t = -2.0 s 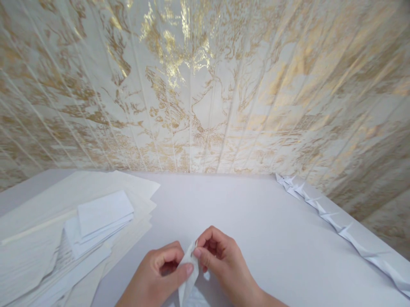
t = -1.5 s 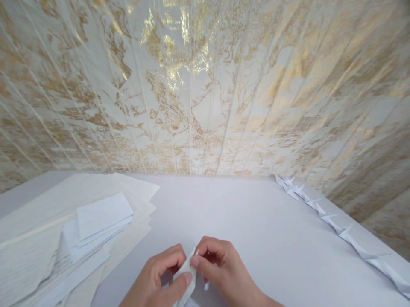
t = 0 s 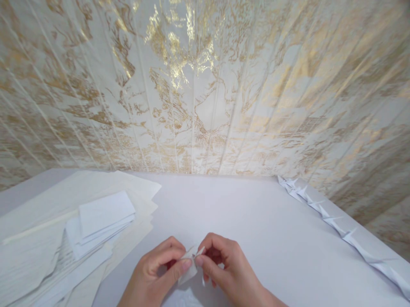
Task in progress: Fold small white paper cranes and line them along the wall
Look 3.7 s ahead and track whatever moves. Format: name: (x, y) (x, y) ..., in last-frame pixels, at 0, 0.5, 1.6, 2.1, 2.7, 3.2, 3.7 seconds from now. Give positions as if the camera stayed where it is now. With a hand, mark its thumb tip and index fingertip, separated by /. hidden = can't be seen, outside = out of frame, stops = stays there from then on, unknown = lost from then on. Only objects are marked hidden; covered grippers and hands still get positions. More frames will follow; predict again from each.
left hand: (190, 257)/(186, 279) (189, 258)/(186, 277) (189, 254)/(178, 274) (192, 252)/(198, 259) (190, 253)/(194, 259) (184, 265)/(189, 275) (186, 267)/(187, 283)
right hand: (193, 256)/(199, 261) (197, 262)/(200, 269) (196, 265)/(202, 273) (199, 265)/(193, 262) (195, 264)/(196, 273) (196, 262)/(195, 272) (196, 267)/(194, 277)

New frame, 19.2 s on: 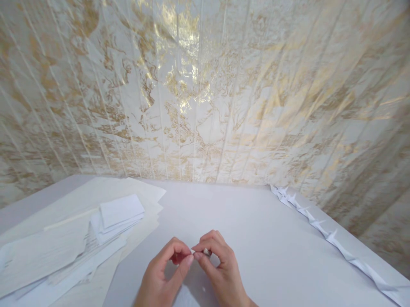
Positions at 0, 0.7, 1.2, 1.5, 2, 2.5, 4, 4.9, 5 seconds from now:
small white paper crane: (193, 252) (200, 257) (202, 255) (203, 257) (202, 255) (201, 269) (188, 261) (195, 261) (194, 261)
left hand: (190, 254)/(186, 265) (193, 250)/(189, 268) (198, 255)/(198, 265) (196, 251)/(192, 267) (196, 256)/(191, 268) (190, 258)/(187, 272) (186, 242)/(175, 262) (195, 252)/(184, 269) (195, 252)/(185, 272)
right hand: (194, 252)/(190, 256) (198, 254)/(189, 257) (196, 252)/(194, 259) (196, 255)/(196, 263) (196, 251)/(197, 260) (194, 254)/(194, 263) (198, 260)/(192, 261) (196, 248)/(203, 257) (196, 247)/(202, 257)

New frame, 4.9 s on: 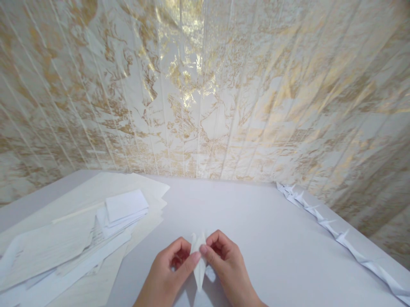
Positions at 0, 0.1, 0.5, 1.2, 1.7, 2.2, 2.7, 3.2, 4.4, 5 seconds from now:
small white paper crane: (199, 258) (198, 258) (198, 255) (197, 243) (200, 253) (202, 261) (202, 261) (204, 262) (197, 244) (194, 241)
left hand: (200, 249)/(188, 265) (199, 248)/(189, 268) (197, 248)/(188, 268) (194, 247)/(189, 256) (196, 253)/(190, 249) (204, 262)/(203, 254) (214, 272)/(203, 267) (208, 261)/(216, 289) (192, 243)/(201, 248) (188, 238)/(190, 241)
right hand: (201, 244)/(207, 254) (200, 244)/(207, 253) (201, 245)/(205, 240) (198, 250)/(208, 257) (192, 255)/(198, 259) (203, 243)/(206, 266) (206, 240)/(213, 266) (206, 240)/(208, 266) (206, 237)/(207, 260) (204, 245)/(200, 250)

